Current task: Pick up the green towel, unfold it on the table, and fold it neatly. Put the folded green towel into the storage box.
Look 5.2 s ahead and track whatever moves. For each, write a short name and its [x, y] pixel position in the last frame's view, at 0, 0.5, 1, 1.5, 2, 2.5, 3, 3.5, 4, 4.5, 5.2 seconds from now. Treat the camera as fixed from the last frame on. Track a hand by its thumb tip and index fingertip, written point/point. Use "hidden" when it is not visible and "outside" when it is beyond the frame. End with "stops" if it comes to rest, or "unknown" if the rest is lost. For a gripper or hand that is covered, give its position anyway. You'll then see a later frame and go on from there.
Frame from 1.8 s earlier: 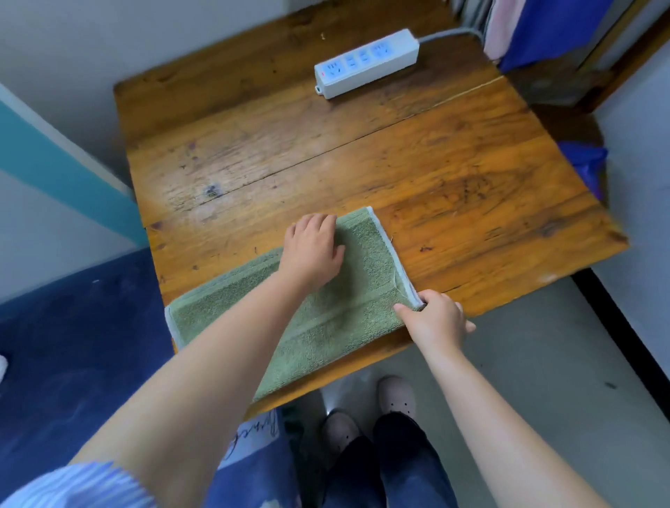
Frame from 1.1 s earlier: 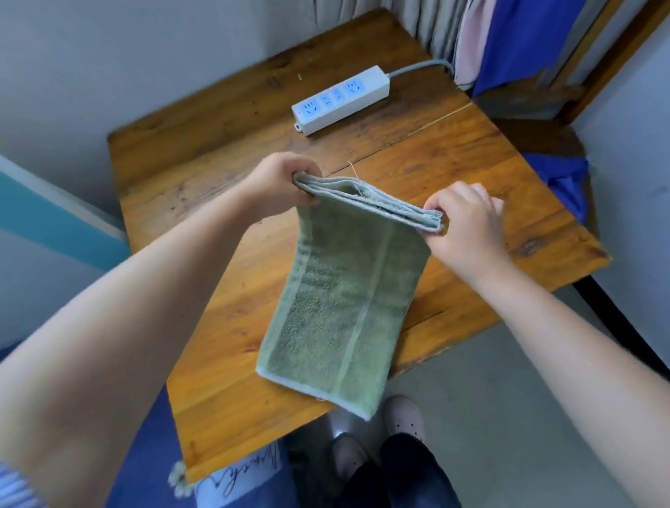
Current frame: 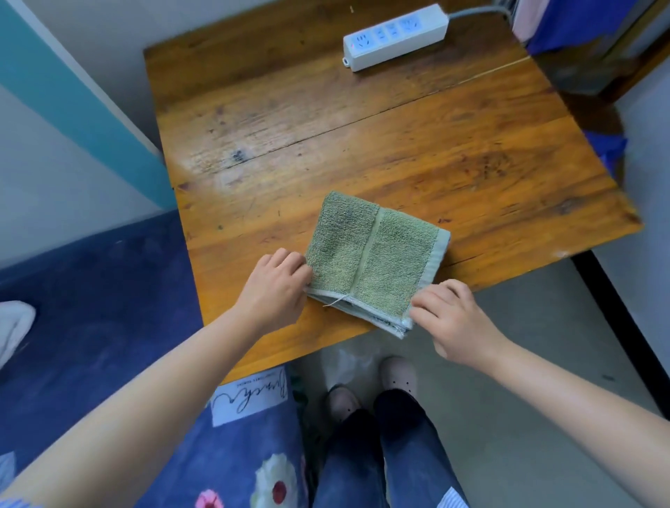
green towel: [375, 262] [360, 265] [358, 257] [350, 260] [347, 288] outside hidden hidden hidden outside outside
left hand: [300, 293]/[296, 287] [368, 283]/[335, 245] [406, 285]/[384, 275] [402, 308]/[411, 302] [394, 379]/[370, 346] outside unknown
right hand: [442, 317]/[413, 309] [392, 254]/[373, 225] [459, 253]/[437, 241] [435, 239]/[422, 251] [444, 285]/[417, 286] outside unknown

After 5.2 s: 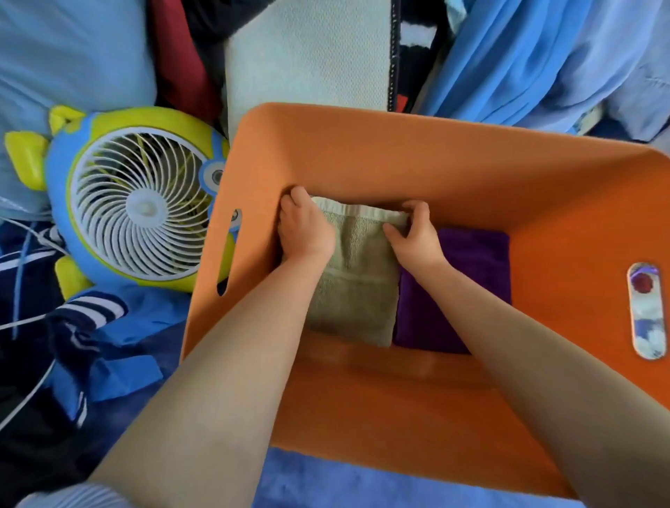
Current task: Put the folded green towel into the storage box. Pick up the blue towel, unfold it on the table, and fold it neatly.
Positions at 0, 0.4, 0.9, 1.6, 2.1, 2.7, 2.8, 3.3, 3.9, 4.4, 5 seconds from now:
left hand: [308, 220]/[299, 195] [339, 245]/[330, 215] [338, 245]/[325, 207] unknown
right hand: [384, 223]/[400, 207] [359, 259]/[364, 230] [354, 260]/[361, 223] unknown

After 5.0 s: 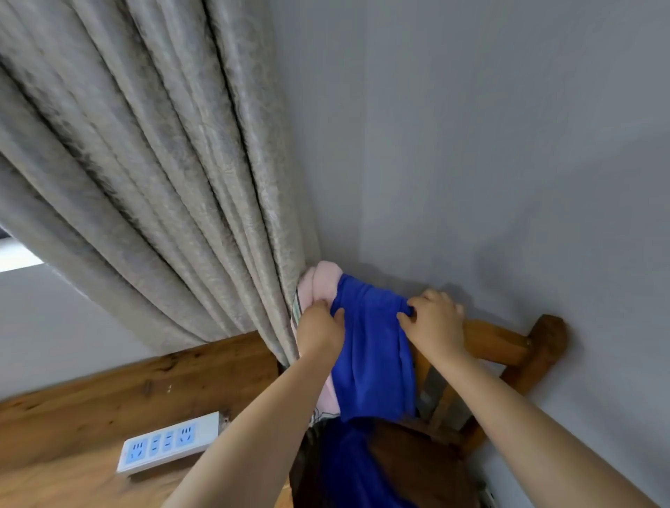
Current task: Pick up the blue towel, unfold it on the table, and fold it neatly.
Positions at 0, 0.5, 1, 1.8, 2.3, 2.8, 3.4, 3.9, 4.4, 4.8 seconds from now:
blue towel: [374, 349] [379, 350] [394, 397] outside outside outside outside outside outside outside
left hand: [337, 305]/[331, 319] [347, 301]/[343, 297] [301, 352]/[313, 372] outside outside outside outside outside outside outside
right hand: [400, 306]/[407, 299] [423, 313]/[424, 318] [454, 358]/[457, 361] outside outside outside outside outside outside outside

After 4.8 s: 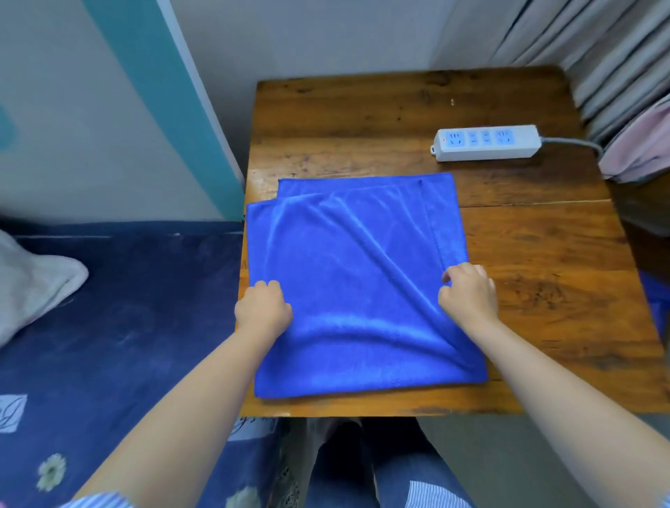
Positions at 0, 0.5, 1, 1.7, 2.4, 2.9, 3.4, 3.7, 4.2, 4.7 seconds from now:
blue towel: [363, 288] [362, 282] [363, 278] [369, 276] [370, 270] [371, 273] [376, 171] [382, 100] [355, 199] [337, 63]
left hand: [272, 299]/[268, 297] [263, 209]/[267, 202] [259, 201]/[259, 204] [284, 173]/[285, 175] [297, 179]/[295, 183] [285, 177]/[280, 181] [216, 37]/[212, 33] [188, 54]/[202, 61] outside outside
right hand: [453, 288]/[447, 280] [406, 190]/[395, 179] [411, 197]/[402, 188] [458, 173]/[447, 174] [444, 177]/[443, 184] [458, 171]/[455, 173] [616, 28]/[591, 7] [628, 33]/[596, 24] [637, 1]/[607, 0] [568, 5]/[548, 3]

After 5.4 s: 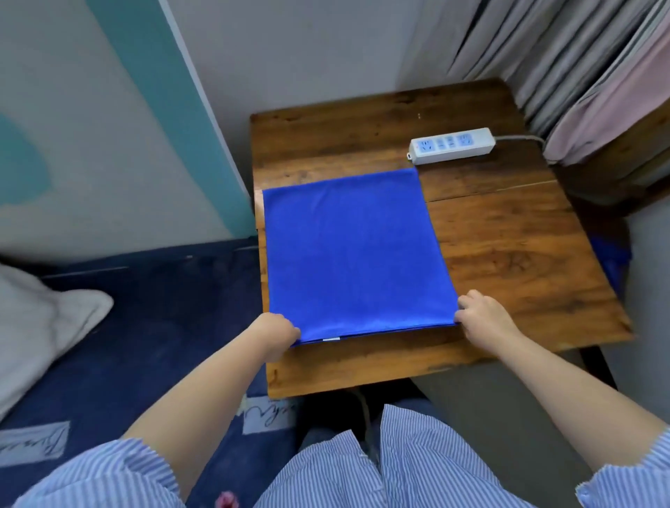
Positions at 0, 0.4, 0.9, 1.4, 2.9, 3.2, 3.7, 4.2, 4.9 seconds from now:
blue towel: [354, 257] [356, 274] [359, 280] [359, 280] [362, 305] [363, 313] stops
left hand: [276, 335]/[285, 334] [274, 367]/[285, 361] [318, 232]/[317, 228] [321, 215]/[313, 199] [265, 352]/[275, 337] [264, 388]/[280, 371] [297, 377]/[285, 367] [317, 321]/[312, 299] [337, 303]/[329, 277]
right hand: [466, 317]/[455, 315] [458, 342]/[452, 342] [381, 237]/[376, 231] [367, 208]/[364, 189] [458, 301]/[456, 300] [467, 336]/[466, 334] [473, 369]/[463, 359] [411, 321]/[407, 307] [439, 262]/[446, 246]

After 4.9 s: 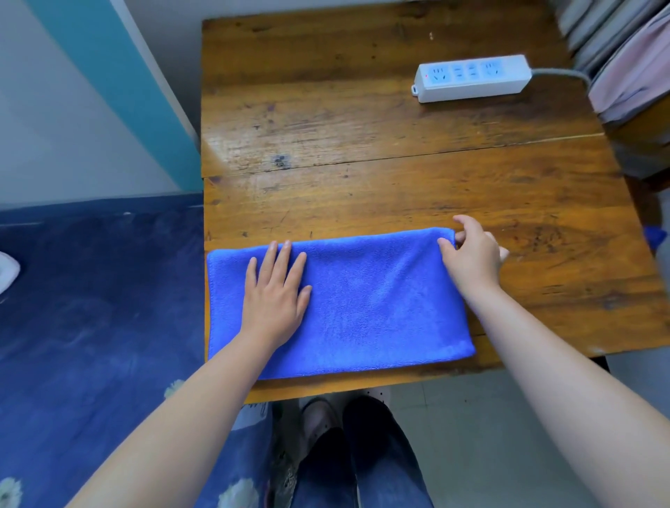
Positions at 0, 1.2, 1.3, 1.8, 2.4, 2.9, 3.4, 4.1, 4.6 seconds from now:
blue towel: [338, 304] [341, 296] [341, 296] [340, 295] [381, 310] [378, 307] [349, 312] [333, 318] [330, 307]
left hand: [305, 283]/[298, 248] [253, 269]/[231, 241] [280, 278]/[262, 246] [342, 309]/[335, 273] [441, 244]/[448, 239] [364, 212]/[400, 212] [261, 286]/[279, 289] [250, 341]/[268, 319] [346, 398]/[343, 362]
right hand: [446, 234]/[456, 212] [447, 254]/[465, 226] [449, 281]/[473, 253] [448, 327]/[462, 327] [471, 326]/[479, 319] [491, 316]/[490, 310] [355, 403]/[353, 396] [397, 373]/[377, 362] [407, 376]/[389, 328]

